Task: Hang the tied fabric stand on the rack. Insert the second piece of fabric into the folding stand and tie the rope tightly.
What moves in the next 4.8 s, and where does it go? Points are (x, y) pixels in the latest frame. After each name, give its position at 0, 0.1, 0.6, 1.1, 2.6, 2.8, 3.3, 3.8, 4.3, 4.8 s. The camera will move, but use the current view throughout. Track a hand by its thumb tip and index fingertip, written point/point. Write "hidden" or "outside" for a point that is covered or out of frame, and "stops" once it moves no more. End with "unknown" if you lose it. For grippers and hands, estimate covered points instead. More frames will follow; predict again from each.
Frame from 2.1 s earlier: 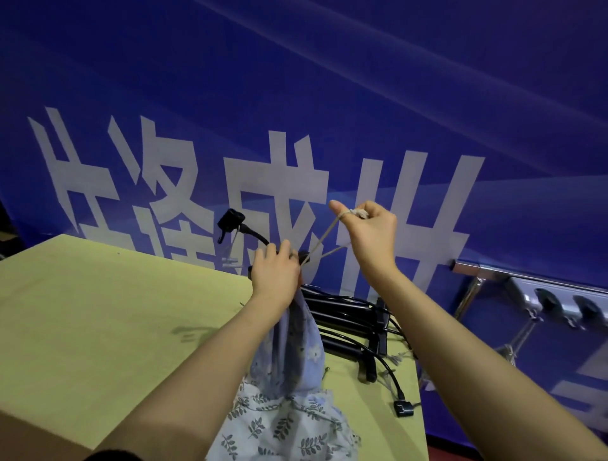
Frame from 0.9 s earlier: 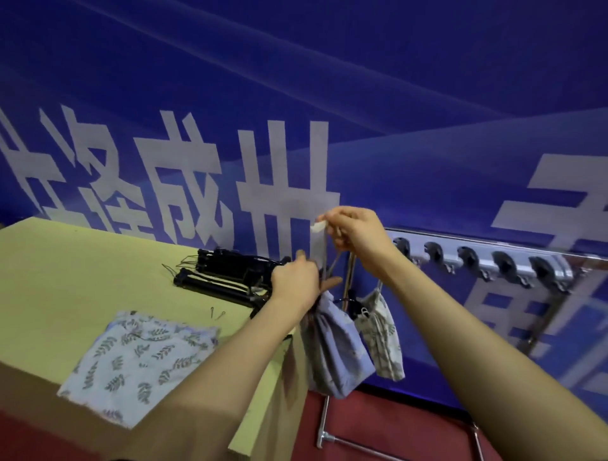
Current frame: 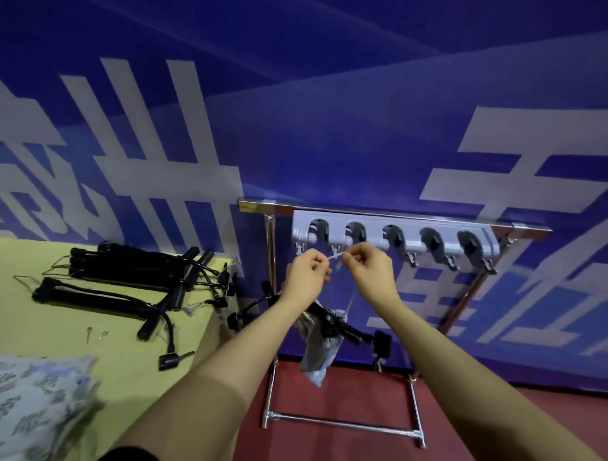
blue floral drawstring bag: (321, 350) (321, 341) (315, 337) (320, 342) stops
black hand pump: (334, 325) (333, 314) (325, 311) (341, 306) stops
white leaf-print drawstring bag: (33, 404) (33, 404) (33, 404) (33, 404) (7, 434) (1, 416) (8, 418) (12, 413) (8, 408) (7, 409)
small metal inflation needle: (103, 336) (103, 336) (103, 336) (103, 336) hidden hidden hidden hidden (104, 335) (39, 325)
left hand: (323, 262)/(328, 267) (321, 253)/(328, 256) (315, 260)/(321, 265) (222, 288)/(228, 293) (9, 340)/(19, 345) outside/(9, 325) (38, 336)/(37, 318) outside/(11, 326) outside/(24, 307) outside/(22, 319)
right hand: (346, 254)/(344, 259) (346, 244)/(345, 249) (345, 254)/(345, 252) (257, 284)/(253, 280) (27, 345)/(32, 343) (14, 334)/(13, 338) (37, 316)/(34, 321) (55, 326)/(58, 325) (115, 335)/(111, 331) (49, 322)/(43, 325)

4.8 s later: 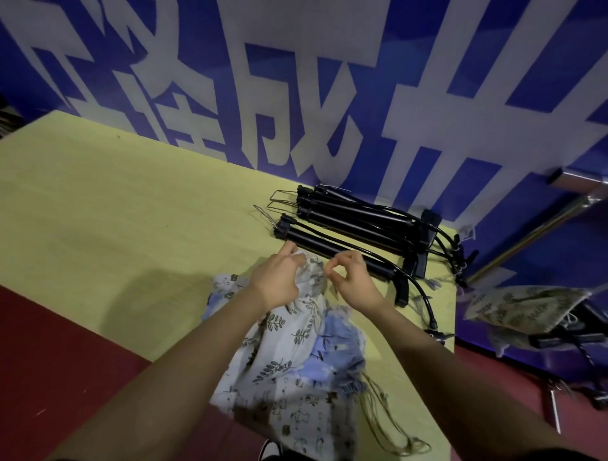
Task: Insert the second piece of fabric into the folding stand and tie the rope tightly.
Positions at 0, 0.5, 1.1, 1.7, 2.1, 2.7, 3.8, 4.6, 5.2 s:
white leaf-print drawstring bag: (280, 337) (256, 327) (274, 303) (279, 287) (270, 295) (260, 312) (238, 343) (250, 341) (259, 325)
black hand pump: (337, 251) (337, 251) (345, 245) (341, 240) (348, 218) (363, 250) (346, 260) (307, 152) (319, 173)
left hand: (284, 281)/(303, 260) (273, 246)/(294, 216) (283, 240)/(295, 221) (276, 234)/(286, 227) (272, 240)/(287, 212) (263, 243)/(259, 206) (284, 251)/(302, 212) (298, 220)/(285, 213) (293, 235)/(283, 204)
right hand: (326, 269)/(324, 271) (303, 263)/(305, 255) (338, 235)/(336, 221) (332, 245)/(338, 225) (340, 234)/(351, 205) (350, 266)/(356, 236) (350, 271)/(343, 250) (308, 263)/(327, 258) (305, 197)/(309, 177)

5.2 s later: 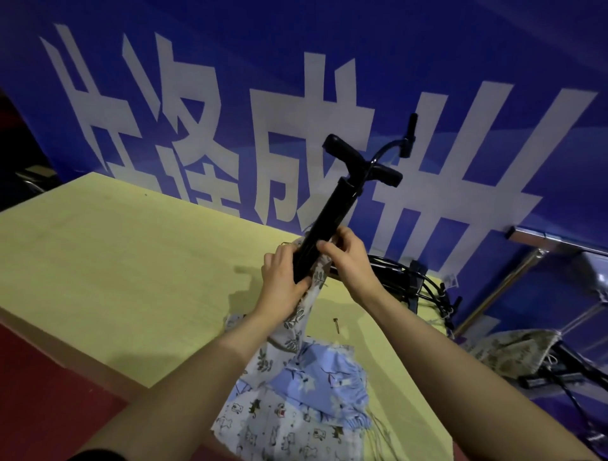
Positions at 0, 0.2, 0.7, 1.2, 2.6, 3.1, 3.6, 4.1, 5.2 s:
white leaf-print drawstring bag: (290, 328) (289, 321) (297, 316) (297, 319) (297, 323) (302, 314) (292, 318) (291, 316) (297, 315)
black hand pump: (325, 226) (326, 231) (325, 250) (308, 258) (334, 243) (343, 237) (331, 231) (328, 230) (320, 220)
left hand: (306, 273)/(298, 248) (304, 273)/(297, 249) (283, 266)/(286, 242) (289, 242)/(296, 198) (330, 240)/(333, 219) (332, 232)/(332, 220) (352, 224)/(323, 219) (333, 223)/(316, 216) (326, 217)/(312, 208)
right hand: (318, 241)/(320, 227) (316, 239)/(322, 228) (316, 258)/(320, 246) (300, 285)/(304, 266) (344, 243)/(346, 240) (358, 162)/(359, 188) (349, 118)/(359, 166) (337, 139)/(365, 161) (421, 138)/(407, 115)

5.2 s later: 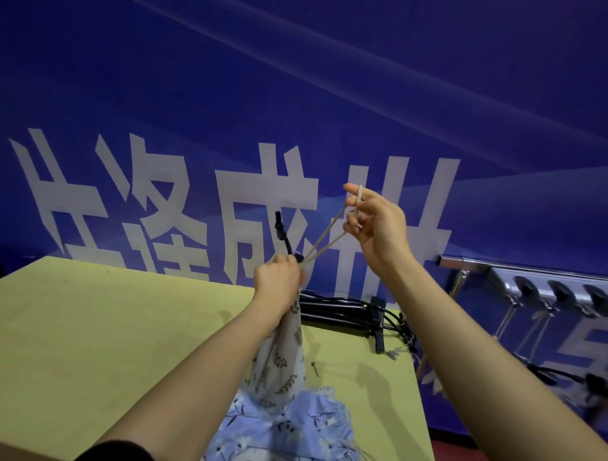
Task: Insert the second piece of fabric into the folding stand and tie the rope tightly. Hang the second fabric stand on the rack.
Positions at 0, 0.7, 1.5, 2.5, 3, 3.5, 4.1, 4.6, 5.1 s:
white leaf-print drawstring bag: (282, 356) (411, 366) (507, 450) (481, 393) (502, 407) stops
black hand pump: (290, 271) (372, 278) (500, 405) (496, 385) (510, 390) stops
blue floral drawstring bag: (290, 428) (290, 428) (290, 428) (290, 428) (290, 428) (290, 428) (290, 428) (291, 413) (273, 396)
left hand: (296, 266)/(283, 261) (471, 269)/(435, 265) (585, 335)/(589, 342) (572, 324)/(587, 330) (555, 323)/(571, 329) (455, 369)/(462, 375) (335, 398)/(339, 401) (313, 404)/(317, 416) (304, 361)/(296, 365)
right hand: (353, 203)/(341, 189) (554, 182)/(539, 173) (604, 321)/(604, 330) (596, 317)/(594, 324) (592, 319)/(589, 318) (481, 352)/(475, 355) (364, 403)/(349, 399) (333, 398)/(331, 400) (303, 364)/(308, 363)

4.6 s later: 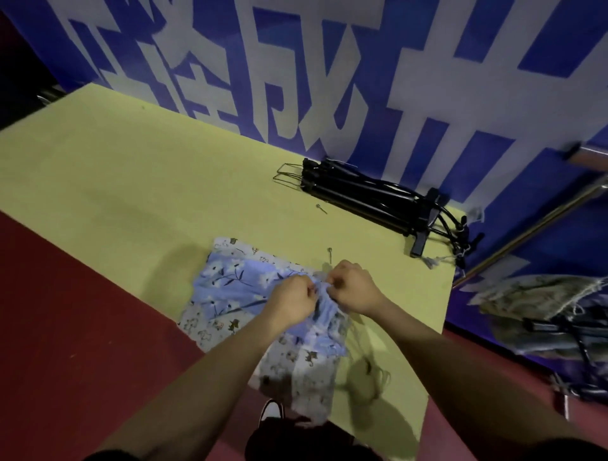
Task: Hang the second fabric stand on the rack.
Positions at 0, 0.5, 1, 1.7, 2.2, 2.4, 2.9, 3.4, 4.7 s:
blue floral drawstring bag: (271, 295) (269, 282) (274, 278) (277, 282) (280, 275) (282, 268) (280, 271) (281, 275) (285, 262)
small metal inflation needle: (330, 255) (330, 255) (330, 255) (337, 227) (329, 218) (327, 208) (320, 213) hidden hidden
left hand: (307, 288)/(305, 302) (301, 246)/(292, 248) (271, 257)/(284, 222) (294, 230)/(306, 212) (307, 242)/(311, 201) (305, 235)/(308, 194) (300, 233)/(307, 194) (294, 225)/(301, 188) (299, 178)/(303, 164)
right hand: (333, 288)/(330, 288) (302, 248)/(306, 249) (337, 237)/(325, 233) (339, 229)/(338, 233) (329, 216)/(330, 223) (328, 208)/(329, 218) (321, 212)/(324, 219) (294, 234)/(307, 233) (349, 187)/(364, 178)

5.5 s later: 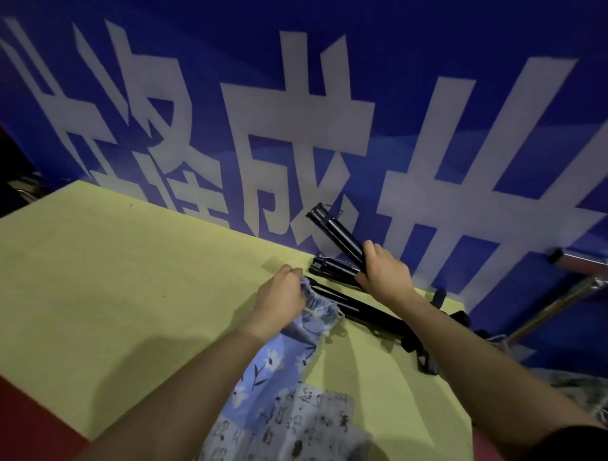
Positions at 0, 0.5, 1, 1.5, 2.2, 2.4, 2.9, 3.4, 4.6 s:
blue floral drawstring bag: (275, 356) (266, 378) (250, 400) (240, 397) (234, 410) (239, 417) (212, 425) (199, 434) (182, 452)
black hand pump: (371, 264) (363, 313) (354, 345) (350, 349) (350, 334) (355, 325) (330, 284) (258, 243) (230, 292)
left hand: (299, 287)/(300, 270) (283, 316)/(282, 275) (265, 331)/(263, 277) (236, 337)/(251, 274) (242, 331)/(267, 277) (268, 332)/(282, 287) (293, 314)/(275, 298) (239, 310)/(223, 313) (239, 345)/(225, 297)
right hand: (358, 270)/(364, 249) (352, 328)/(337, 303) (337, 362)/(329, 329) (341, 371)/(319, 347) (326, 342)/(323, 325) (326, 328)/(322, 308) (324, 312)/(319, 276) (278, 356)/(291, 362) (210, 301)/(225, 270)

